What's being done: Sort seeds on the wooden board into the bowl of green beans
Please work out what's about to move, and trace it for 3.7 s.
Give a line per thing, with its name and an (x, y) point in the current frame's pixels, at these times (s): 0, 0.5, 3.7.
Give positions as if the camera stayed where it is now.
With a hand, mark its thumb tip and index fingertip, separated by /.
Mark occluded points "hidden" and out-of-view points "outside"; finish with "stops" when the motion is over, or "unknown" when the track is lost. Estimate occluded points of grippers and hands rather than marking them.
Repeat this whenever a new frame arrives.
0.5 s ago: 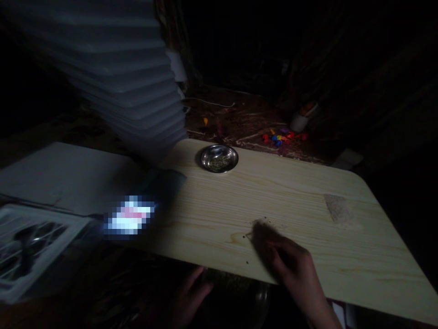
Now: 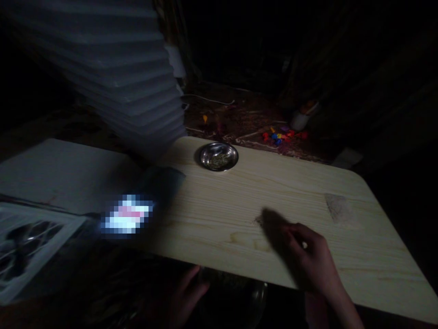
small dark seeds: (262, 225) (258, 226) (251, 237)
right hand: (284, 236)/(277, 232) (274, 225)/(266, 225) (276, 255)/(267, 249)

